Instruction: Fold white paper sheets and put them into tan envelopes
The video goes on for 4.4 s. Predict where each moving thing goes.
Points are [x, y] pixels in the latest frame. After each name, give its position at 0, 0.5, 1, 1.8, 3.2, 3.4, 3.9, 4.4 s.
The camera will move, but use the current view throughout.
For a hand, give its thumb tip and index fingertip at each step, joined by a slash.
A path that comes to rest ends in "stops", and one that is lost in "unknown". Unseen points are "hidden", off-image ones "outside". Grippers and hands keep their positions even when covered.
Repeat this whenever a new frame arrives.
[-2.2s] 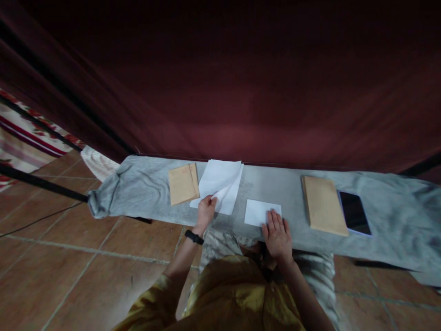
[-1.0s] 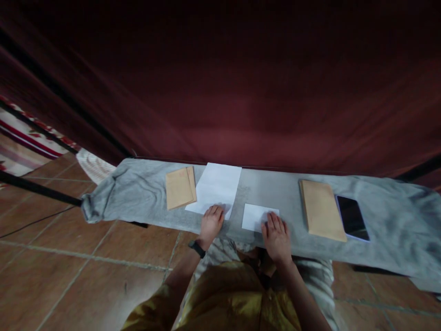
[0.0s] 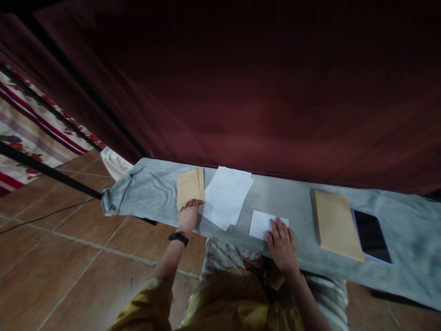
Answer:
folded white paper: [269, 226] [269, 226] [269, 226] [270, 223] [286, 224] [281, 229] [276, 227] [274, 226]
left hand: [198, 208]/[201, 204] [188, 203]/[189, 202] [195, 205]/[196, 205] [269, 233]/[263, 215] [269, 218]/[264, 212] [269, 228]/[264, 214] [262, 221]/[267, 211] [286, 241]/[291, 228]
right hand: [268, 236]/[272, 222] [270, 236]/[272, 222] [270, 236]/[272, 222] [276, 234]/[280, 220] [292, 230]/[281, 227] [296, 233]/[289, 230] [296, 242]/[294, 231] [294, 239]/[289, 226]

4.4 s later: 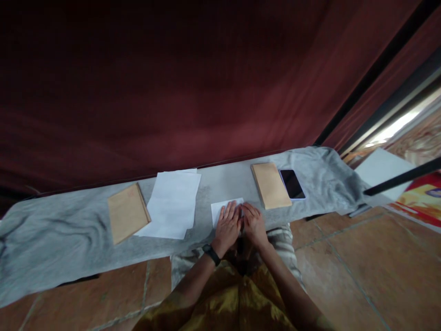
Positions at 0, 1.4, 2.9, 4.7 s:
tan envelope: [127, 212] [127, 212] [127, 212] [200, 219]
left hand: [240, 221]/[242, 208] [222, 207]/[222, 208] [225, 217]/[222, 204] [203, 234]/[202, 226]
right hand: [245, 216]/[239, 207] [239, 221]/[239, 206] [231, 215]/[230, 205] [220, 230]/[213, 229]

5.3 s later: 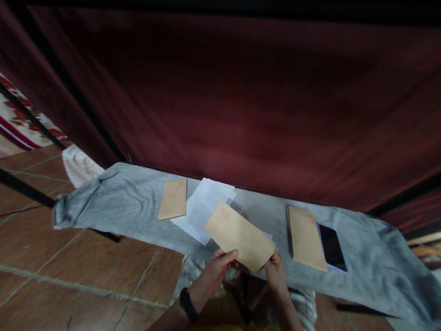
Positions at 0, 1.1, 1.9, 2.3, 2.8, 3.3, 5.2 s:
tan envelope: [240, 237] [251, 252] [242, 264] [240, 260] [239, 267] [237, 271] [209, 236]
left hand: [238, 253]/[239, 251] [228, 260]/[213, 225] [241, 285]/[251, 249] [240, 284]/[249, 246] [242, 291]/[256, 259] [235, 289]/[252, 264] [215, 253]/[222, 221]
right hand: [259, 255]/[256, 253] [272, 262]/[268, 260] [257, 268]/[253, 270] [264, 262]/[261, 255] [264, 281]/[261, 282] [259, 280]/[257, 277] [268, 245]/[264, 246]

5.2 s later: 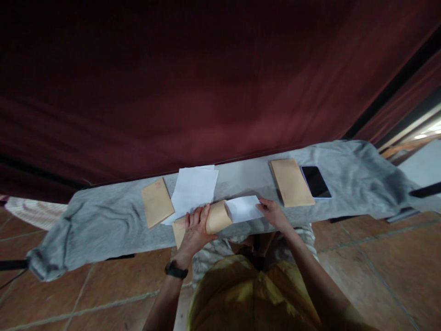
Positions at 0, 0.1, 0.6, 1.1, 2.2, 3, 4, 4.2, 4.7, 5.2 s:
tan envelope: [203, 222] [203, 222] [213, 216] [220, 215] [233, 200] [239, 193] [237, 193] stops
left hand: [213, 233]/[207, 206] [213, 234]/[207, 205] [221, 230]/[217, 201] [226, 227]/[226, 200] [230, 223]/[229, 217] [238, 210]/[231, 203] [232, 218]/[235, 208] [232, 212]/[235, 205] [243, 183]/[239, 174] [247, 191]/[246, 180]
right hand: [257, 206]/[255, 209] [258, 206]/[255, 209] [243, 208]/[241, 211] [245, 210]/[243, 212] [256, 206]/[253, 207] [254, 208]/[255, 209] [253, 214]/[254, 216] [260, 211]/[257, 209] [247, 211]/[243, 201] [248, 213]/[244, 204]

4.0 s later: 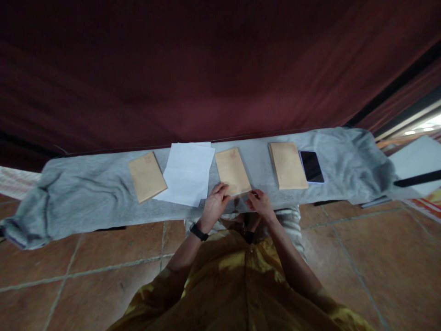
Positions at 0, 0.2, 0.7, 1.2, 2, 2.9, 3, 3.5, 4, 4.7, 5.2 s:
left hand: [227, 197]/[230, 188] [227, 191]/[230, 184] [240, 164]/[236, 154] [242, 172]/[243, 161] [243, 202]/[244, 190] [241, 198]/[244, 189] [240, 198]/[244, 189] [239, 184]/[241, 177] [241, 171]/[241, 161] [237, 191]/[240, 181] [230, 192]/[224, 180]
right hand: [248, 194]/[249, 196] [254, 191]/[252, 189] [242, 191]/[239, 181] [243, 193]/[239, 184] [240, 181]/[234, 175] [239, 179]/[236, 169] [241, 183]/[237, 172] [248, 199]/[240, 188] [247, 196]/[241, 188] [246, 192]/[240, 188] [239, 202]/[239, 188]

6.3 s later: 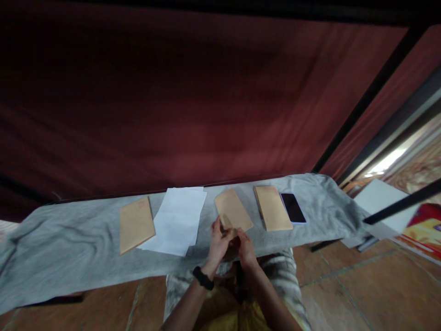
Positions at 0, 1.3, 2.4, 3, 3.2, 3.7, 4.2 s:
left hand: [230, 230]/[222, 216] [237, 207]/[237, 197] [241, 250]/[243, 231] [241, 262]/[242, 240] [241, 261]/[241, 242] stops
right hand: [239, 228]/[231, 233] [238, 243]/[235, 230] [241, 246]/[240, 237] [239, 237]/[234, 228] [230, 228]/[226, 219] [226, 212]/[227, 201] [230, 219]/[229, 208]

